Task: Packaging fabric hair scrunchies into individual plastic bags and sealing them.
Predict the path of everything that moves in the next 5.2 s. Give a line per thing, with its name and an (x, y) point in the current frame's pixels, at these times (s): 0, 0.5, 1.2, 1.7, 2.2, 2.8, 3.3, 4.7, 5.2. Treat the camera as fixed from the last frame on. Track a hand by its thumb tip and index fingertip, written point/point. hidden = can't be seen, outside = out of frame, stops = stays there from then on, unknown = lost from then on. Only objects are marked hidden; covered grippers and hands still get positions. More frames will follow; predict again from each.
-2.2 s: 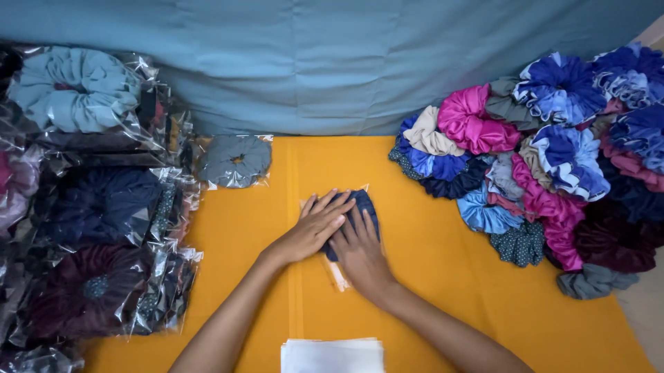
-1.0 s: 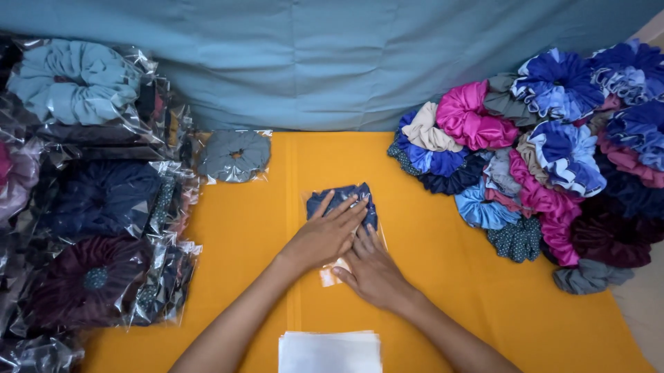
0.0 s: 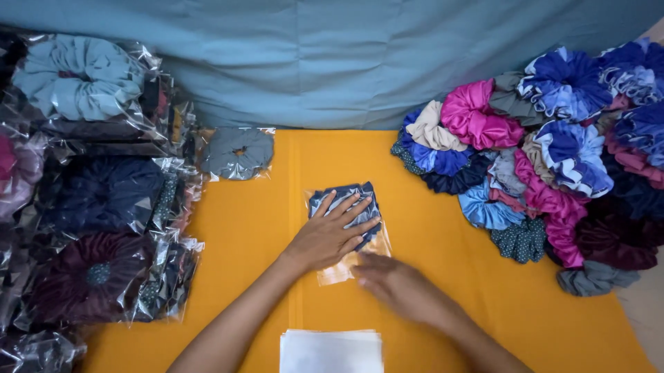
left hand: (361, 238)/(379, 220) (363, 238)/(378, 222) (364, 245)/(377, 221) (364, 249)/(377, 222) (335, 251)/(330, 251) (322, 248)/(315, 240) (319, 243)/(324, 239) (310, 205)/(296, 189) (342, 220)/(337, 197)
right hand: (362, 282)/(355, 272) (395, 245)/(392, 223) (392, 256)/(387, 254) (386, 240)/(383, 236) (384, 237)/(384, 233) (386, 234)/(391, 220) (385, 236)/(374, 230) (371, 194)/(369, 206) (369, 198)/(371, 205)

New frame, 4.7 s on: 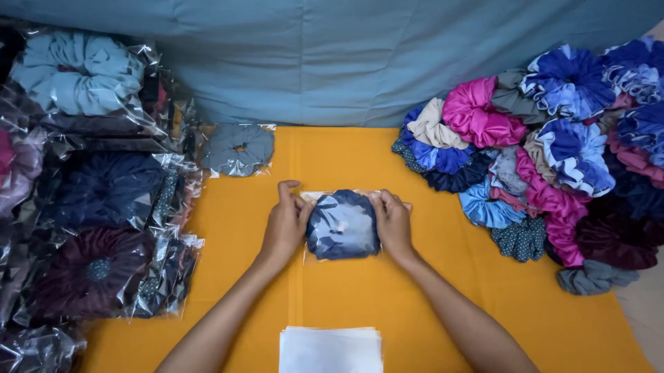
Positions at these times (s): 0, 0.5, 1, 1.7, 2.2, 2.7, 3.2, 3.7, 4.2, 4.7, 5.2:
left hand: (311, 204)/(298, 187) (343, 218)/(338, 195) (346, 221)/(339, 192) (347, 223)/(339, 195) (346, 223)/(338, 195) (347, 223)/(338, 195) (347, 223)/(338, 194) (346, 225)/(337, 206) (346, 226)/(337, 210) stops
right hand: (371, 193)/(370, 205) (370, 197)/(371, 204) (373, 194)/(373, 197) (374, 193)/(379, 187) (352, 232)/(353, 200) (350, 231)/(352, 201) (350, 232)/(352, 201) (350, 231)/(352, 199) (351, 231)/(352, 200) (361, 223)/(369, 186) (360, 223)/(372, 197)

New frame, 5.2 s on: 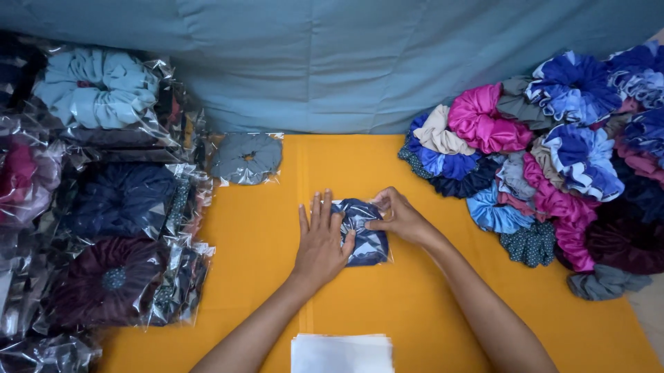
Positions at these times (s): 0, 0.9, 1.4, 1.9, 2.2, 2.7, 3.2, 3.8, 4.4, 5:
navy scrunchie in clear plastic bag: (353, 232) (276, 173) (249, 150) (248, 149) (248, 149) (252, 149) (246, 150) (243, 150) stops
left hand: (352, 232)/(343, 218) (272, 184)/(264, 170) (275, 187)/(258, 166) (279, 190)/(260, 163) (277, 186)/(258, 161) (270, 185)/(262, 164) (271, 186)/(252, 163) (267, 184)/(250, 162) (265, 188)/(250, 164) (265, 190)/(249, 164)
right hand: (366, 229)/(377, 203) (292, 166)/(304, 140) (267, 141)/(283, 123) (270, 137)/(287, 124) (271, 138)/(289, 125) (279, 138)/(295, 126) (266, 139)/(288, 124) (265, 139)/(286, 122) (256, 155)/(259, 129) (254, 155)/(257, 129)

